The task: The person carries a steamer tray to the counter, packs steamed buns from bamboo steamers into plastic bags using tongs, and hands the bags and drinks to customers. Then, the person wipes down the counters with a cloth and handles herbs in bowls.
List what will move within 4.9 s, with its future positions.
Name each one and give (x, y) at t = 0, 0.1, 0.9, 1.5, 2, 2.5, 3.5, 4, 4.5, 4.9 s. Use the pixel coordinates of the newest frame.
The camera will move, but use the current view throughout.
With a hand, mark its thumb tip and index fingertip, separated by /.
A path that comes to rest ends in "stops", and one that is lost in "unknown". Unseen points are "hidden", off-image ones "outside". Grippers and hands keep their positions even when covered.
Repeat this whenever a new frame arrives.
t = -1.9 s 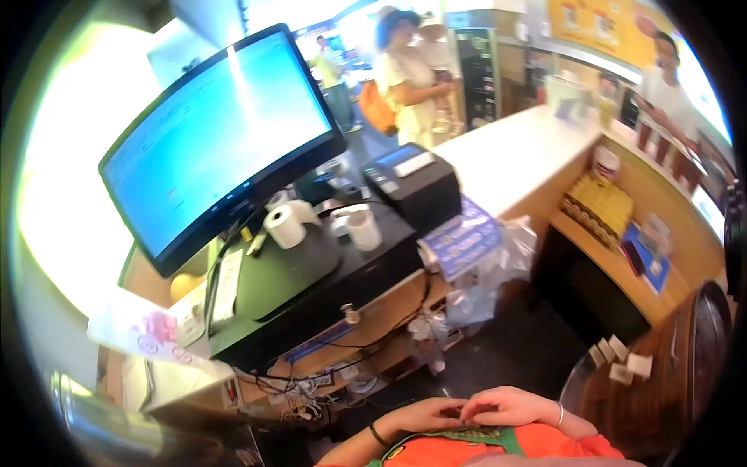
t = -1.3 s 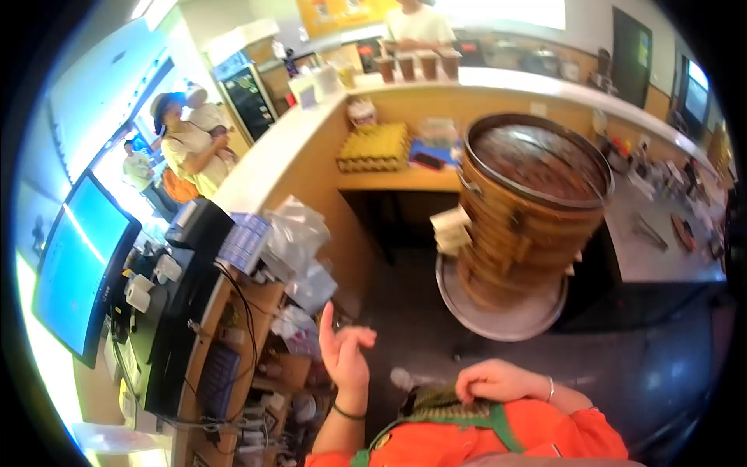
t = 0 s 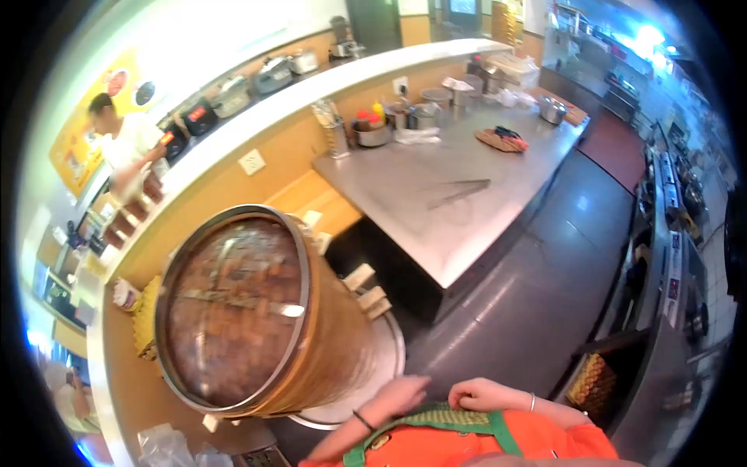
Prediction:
metal tongs: (458, 191) (458, 191) (458, 191) (458, 191) (485, 206) (493, 187) (502, 138) stops
bunch of pink, navy and brown cloths: (502, 139) (502, 139) (502, 139) (500, 137) (495, 147) (484, 171) (480, 175) (466, 178) (467, 149) (460, 140)
left hand: (423, 394)/(428, 380) (440, 371)/(444, 357) (489, 204)/(485, 192) (491, 198)/(489, 198) (502, 202)/(499, 200) (507, 188)/(504, 185) (505, 180)/(496, 166) (481, 180)/(474, 171) (448, 125)/(445, 127) (437, 112)/(437, 110)
right hand: (460, 404)/(455, 409) (478, 391)/(472, 388) (550, 207)/(536, 199) (519, 148)/(503, 131) (512, 160)/(501, 145) (497, 174)/(482, 159) (519, 162)/(514, 156) stops

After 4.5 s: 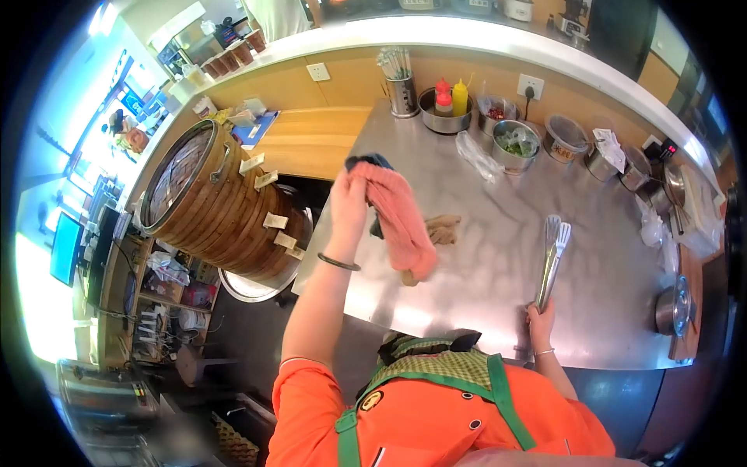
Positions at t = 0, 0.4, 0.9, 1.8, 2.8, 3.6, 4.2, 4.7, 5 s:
stack of bamboo steamers: (216, 204) (216, 204) (216, 204) (216, 204) (216, 204) (206, 199) (207, 205) (198, 230) (193, 233)
metal tongs: (551, 263) (551, 261) (550, 265) (552, 262) (513, 236) stops
bunch of pink, navy and brown cloths: (400, 222) (403, 203) (425, 224) (353, 182) (294, 261) (299, 161) (296, 154) (284, 138) (256, 141)
left hand: (362, 174)/(368, 173) (359, 146)/(376, 142) (450, 254)/(446, 224) (354, 198)/(348, 175) (263, 285)/(260, 261) (179, 200)/(173, 196) (152, 226)/(154, 230) (133, 234)/(138, 239) (139, 232)/(142, 237)
right hand: (532, 306)/(539, 298) (532, 305)/(539, 297) (532, 306)/(543, 294) (532, 303)/(542, 290) (323, 251)/(318, 249) (314, 182)/(315, 156) (310, 177)/(312, 152) (284, 147)/(293, 132) (256, 156)/(259, 145)

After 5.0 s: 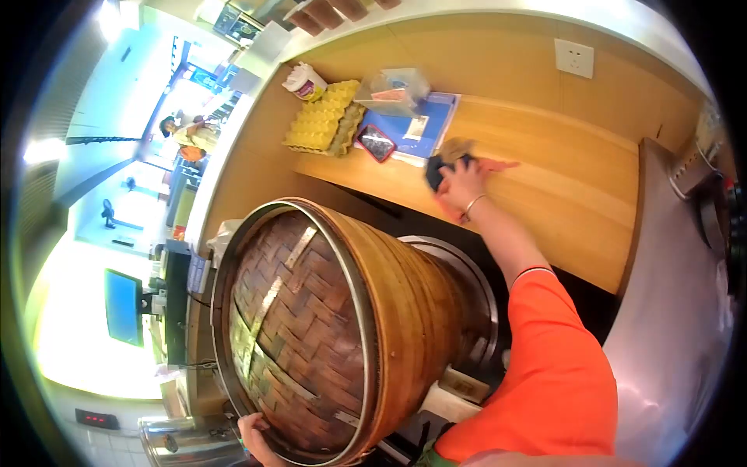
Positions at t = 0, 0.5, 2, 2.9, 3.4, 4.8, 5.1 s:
stack of bamboo steamers: (333, 330) (331, 305) (341, 384) hidden hidden hidden hidden
bunch of pink, navy and brown cloths: (458, 176) (552, 242) (337, 178) hidden hidden hidden (617, 158)
left hand: (253, 427)/(259, 416) (227, 394)/(238, 384) (250, 451)/(252, 452) unknown
right hand: (445, 196)/(447, 171) (558, 264)/(552, 237) (338, 194)/(327, 184) unknown

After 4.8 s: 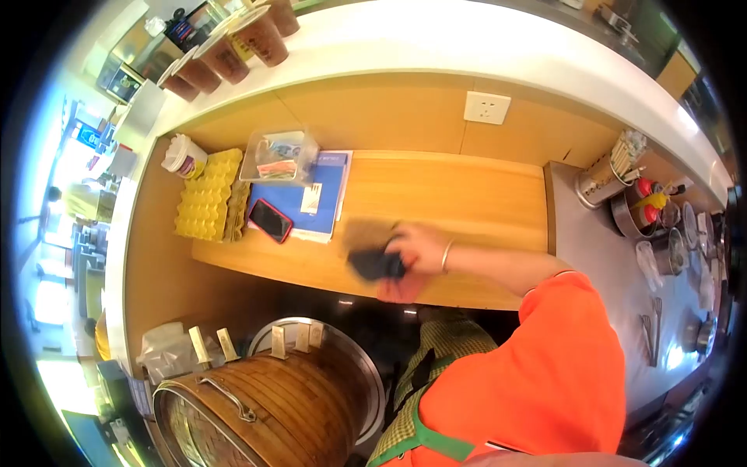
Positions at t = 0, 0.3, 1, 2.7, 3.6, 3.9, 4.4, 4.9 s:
stack of bamboo steamers: hidden hidden (254, 465) (387, 451) stops
metal tongs: (651, 332) (651, 332) (651, 332) (651, 332) (651, 332) (651, 332) (614, 334) (570, 328)
bunch of pink, navy and brown cloths: hidden (519, 189) (495, 354) hidden (678, 368) (668, 399) (662, 343) (652, 344)

